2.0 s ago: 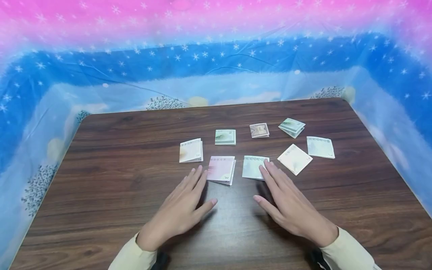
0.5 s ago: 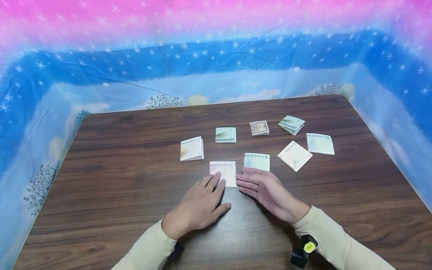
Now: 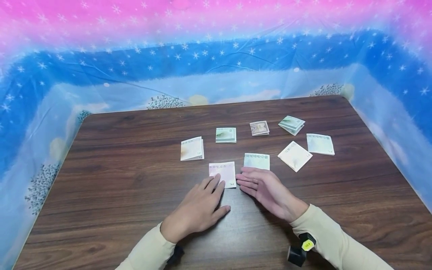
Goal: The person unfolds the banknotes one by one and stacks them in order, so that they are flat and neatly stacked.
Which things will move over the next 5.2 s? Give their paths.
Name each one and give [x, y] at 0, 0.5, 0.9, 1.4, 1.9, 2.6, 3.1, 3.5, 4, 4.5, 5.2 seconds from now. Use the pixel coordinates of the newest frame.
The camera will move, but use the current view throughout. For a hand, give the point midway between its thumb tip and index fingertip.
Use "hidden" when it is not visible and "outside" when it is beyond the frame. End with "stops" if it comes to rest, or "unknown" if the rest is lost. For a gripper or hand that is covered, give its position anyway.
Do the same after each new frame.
pink 100 banknote: [223, 174] [224, 175] [226, 175] [231, 177] [230, 181] [232, 182] stops
right hand: [237, 171] [236, 172] [233, 171] [233, 169] [229, 172] [228, 179] [232, 180] [239, 178] [246, 178] [252, 177] [252, 179]

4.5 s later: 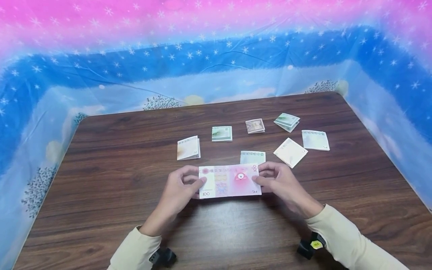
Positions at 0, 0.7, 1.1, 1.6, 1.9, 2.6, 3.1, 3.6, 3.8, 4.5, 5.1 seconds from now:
pink 100 banknote: [229, 181] [229, 182] [230, 189] [231, 192] stops
left hand: [202, 174] [199, 178] [203, 182] [203, 186] [203, 187] [203, 184] [207, 179] [209, 178] [206, 180] [200, 183] [200, 183]
right hand: [247, 175] [248, 177] [247, 182] [249, 186] [249, 186] [249, 185] [258, 175] [285, 153] [298, 144] [313, 136] [311, 136]

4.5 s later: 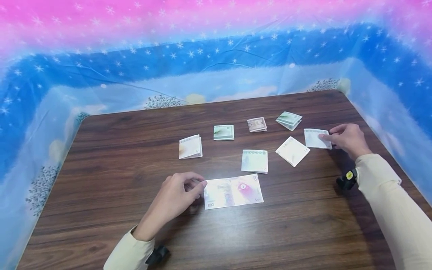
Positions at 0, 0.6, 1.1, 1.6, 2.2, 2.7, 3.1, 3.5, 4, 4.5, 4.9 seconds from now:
green 50 banknote: [317, 139] [317, 138] [315, 140] [316, 140] [320, 137] [321, 131] [308, 133] [290, 141] [267, 152] [248, 164] [240, 173]
left hand: [202, 182] [202, 182] [203, 182] [203, 182] [203, 181] [203, 180] [203, 180] [204, 180] [210, 179] [218, 178] [224, 179]
right hand: [315, 135] [313, 134] [312, 136] [316, 136] [320, 132] [321, 126] [309, 126] [291, 133] [268, 143] [250, 152] [241, 160]

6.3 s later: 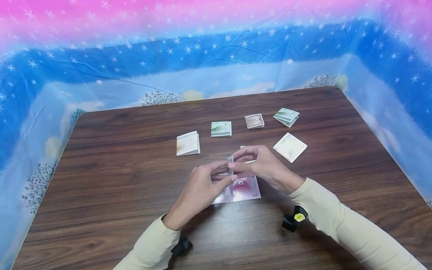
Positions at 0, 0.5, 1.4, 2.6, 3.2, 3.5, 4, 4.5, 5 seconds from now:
green 50 banknote: [231, 168] [231, 170] [231, 171] [230, 172] [231, 174] [231, 178] [230, 185] stops
left hand: [230, 168] [229, 168] [224, 168] [205, 168] [204, 170] [205, 173] [204, 179] stops
right hand: [225, 161] [226, 162] [228, 162] [247, 161] [248, 163] [247, 166] [246, 174] stops

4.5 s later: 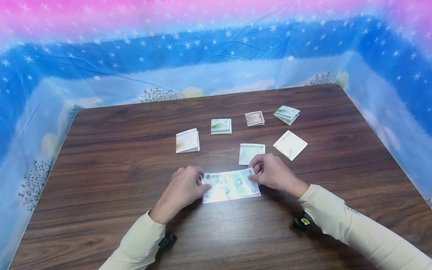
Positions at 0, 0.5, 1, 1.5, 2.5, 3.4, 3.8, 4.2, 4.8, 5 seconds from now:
right hand: [245, 172] [245, 172] [249, 168] [256, 153] [255, 150] [254, 149] stops

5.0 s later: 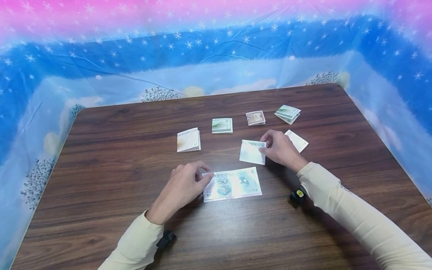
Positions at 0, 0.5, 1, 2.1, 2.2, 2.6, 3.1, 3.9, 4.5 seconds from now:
green 50 banknote: [252, 152] [256, 146] [247, 154] [232, 166] [231, 165] [229, 166] [230, 167] stops
left hand: [208, 172] [208, 168] [215, 165] [227, 164] [228, 163] [228, 165] [226, 165] [217, 162] [211, 162]
right hand: [256, 145] [257, 141] [249, 147] [227, 159] [225, 159] [223, 159] [224, 159] [232, 158] [243, 158]

